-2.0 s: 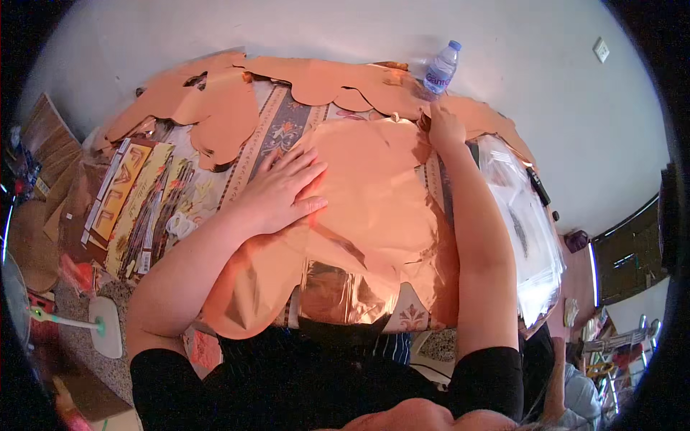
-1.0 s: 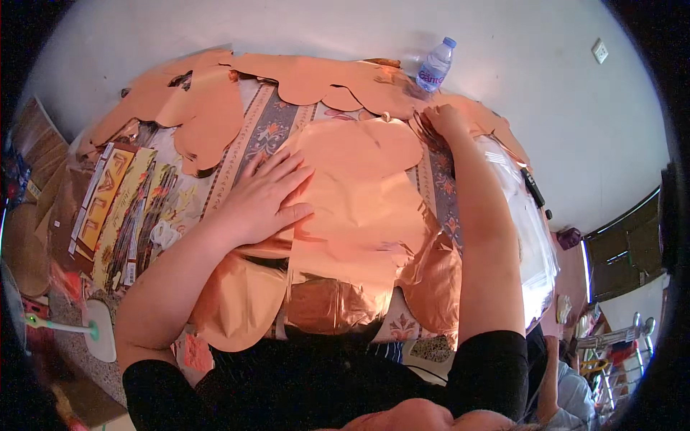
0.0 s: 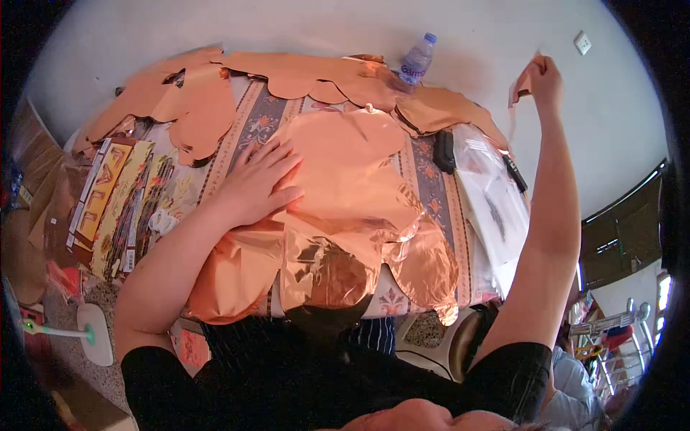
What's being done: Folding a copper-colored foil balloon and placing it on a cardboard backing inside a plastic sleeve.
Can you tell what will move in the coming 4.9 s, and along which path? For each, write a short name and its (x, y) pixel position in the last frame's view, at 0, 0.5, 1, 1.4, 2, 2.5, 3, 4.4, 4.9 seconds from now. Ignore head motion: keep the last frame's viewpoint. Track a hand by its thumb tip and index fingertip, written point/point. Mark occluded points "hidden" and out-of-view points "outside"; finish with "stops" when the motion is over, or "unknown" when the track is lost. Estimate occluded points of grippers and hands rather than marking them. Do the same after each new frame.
copper foil balloon: (520, 92) (464, 57) (331, 216) (338, 222) (340, 219) (340, 219) (340, 219) (346, 208) (354, 212)
right hand: (531, 60)/(531, 61) (476, 22)/(467, 13) (341, 348)/(298, 322) (327, 191)/(323, 160) (414, 144)/(414, 144) (429, 230)/(424, 222) (431, 333)/(432, 327) (378, 140)/(376, 130) (401, 144)/(392, 132)

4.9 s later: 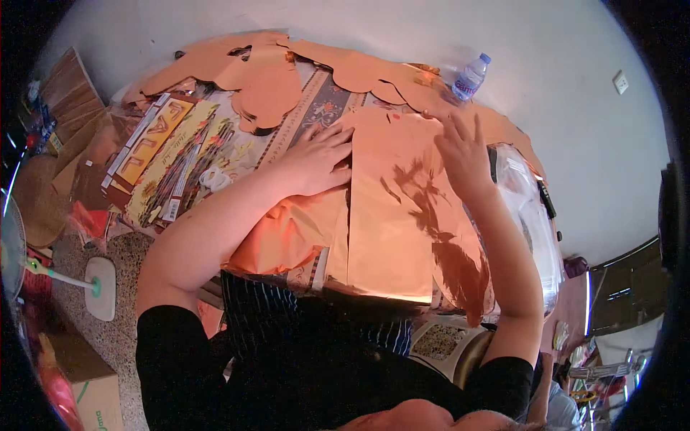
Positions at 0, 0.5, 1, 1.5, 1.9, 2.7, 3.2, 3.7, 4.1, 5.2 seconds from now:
copper foil balloon: (296, 232) (296, 232) (296, 232) (296, 232) (296, 232) (296, 232) (282, 218) (324, 193) stops
copper foil balloon: (397, 207) (393, 209) (389, 211) (378, 214) (378, 214) (378, 214) (377, 218) (386, 226) stops

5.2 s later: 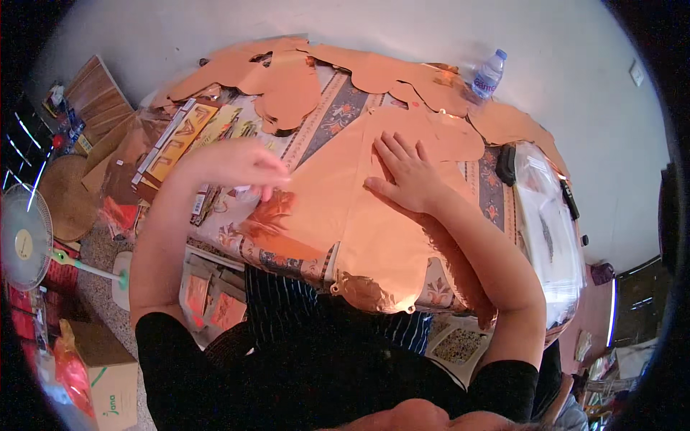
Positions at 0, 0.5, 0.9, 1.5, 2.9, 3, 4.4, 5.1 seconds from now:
copper foil balloon: (313, 210) (310, 222) (309, 223) (385, 212) (385, 212) (385, 212) (379, 215) (370, 220)
copper foil balloon: (390, 213) (390, 208) (390, 211) (391, 207) (410, 213) (410, 213) hidden hidden
left hand: (286, 176)/(277, 194) (371, 158)/(369, 142) (368, 164)/(367, 144) (371, 161)/(364, 145) (421, 166)/(423, 151) (420, 165)/(423, 151) (424, 166)/(427, 150) (406, 164)/(416, 152)

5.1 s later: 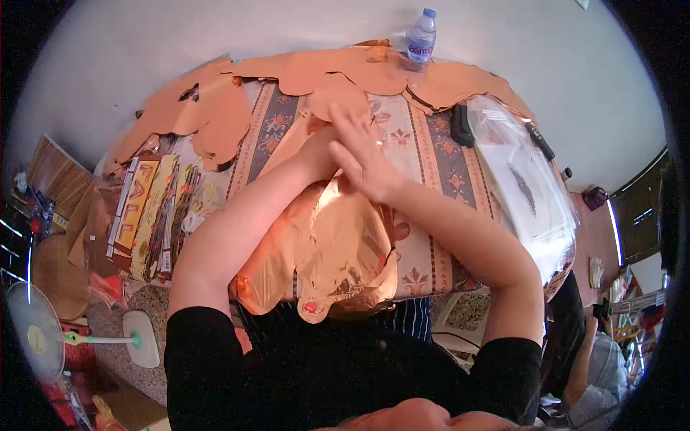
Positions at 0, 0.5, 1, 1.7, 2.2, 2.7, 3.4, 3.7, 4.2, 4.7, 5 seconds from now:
copper foil balloon: (340, 221) (345, 224) (345, 220) (340, 214) (335, 206) (333, 201) (341, 204) (340, 203) (341, 202) (332, 206) (337, 192)
left hand: (360, 155)/(367, 140) (364, 145)/(368, 133) (369, 149)/(373, 137) (362, 143)/(361, 139) (355, 106)/(360, 106) (363, 114)/(374, 106) (377, 128)/(378, 108) (374, 129)/(375, 108) (373, 117)/(376, 105) (345, 140)/(344, 130) (335, 237)/(340, 200)
right hand: (339, 148)/(341, 107) (381, 190)/(386, 148) (395, 197)/(385, 163) (358, 214)/(367, 162) (357, 213)/(365, 161) (356, 216)/(363, 164) (370, 235)/(361, 179) (365, 196)/(371, 148) (356, 208)/(367, 155) (354, 207)/(364, 154) (353, 210)/(365, 150)

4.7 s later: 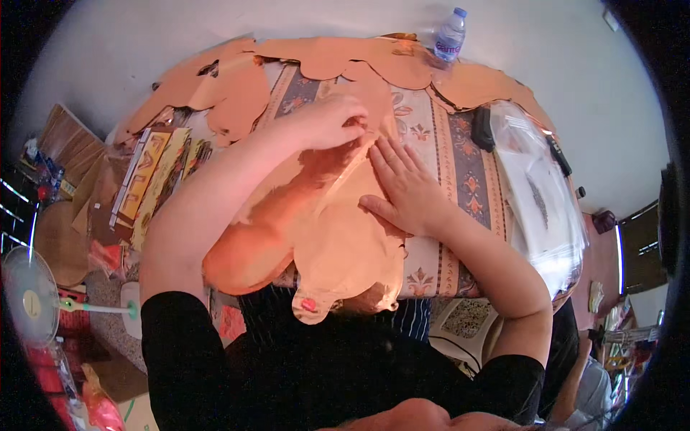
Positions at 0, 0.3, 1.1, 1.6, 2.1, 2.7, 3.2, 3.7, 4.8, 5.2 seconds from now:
copper foil balloon: (341, 196) (347, 184) (324, 193) (349, 199) (350, 198) stops
left hand: (360, 129)/(360, 120) (340, 227)/(350, 189) (225, 279)/(238, 288) (314, 286)/(313, 279) (316, 219)/(318, 195) (323, 214)/(328, 167) (332, 159)/(327, 129) (334, 151)/(322, 127) (323, 223)/(321, 197) (309, 212)/(316, 195)

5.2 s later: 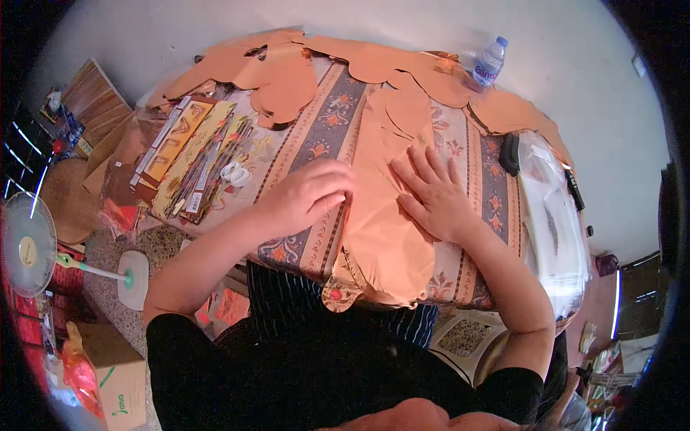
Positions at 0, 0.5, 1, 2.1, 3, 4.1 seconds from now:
copper foil balloon: (388, 196) (387, 199) (386, 221) (393, 208) (390, 169) (392, 167)
left hand: (342, 206)/(351, 190) (332, 241)/(349, 225) (337, 269)/(348, 257) (348, 240)/(356, 225) (353, 185)/(361, 183) (353, 199)/(351, 163)

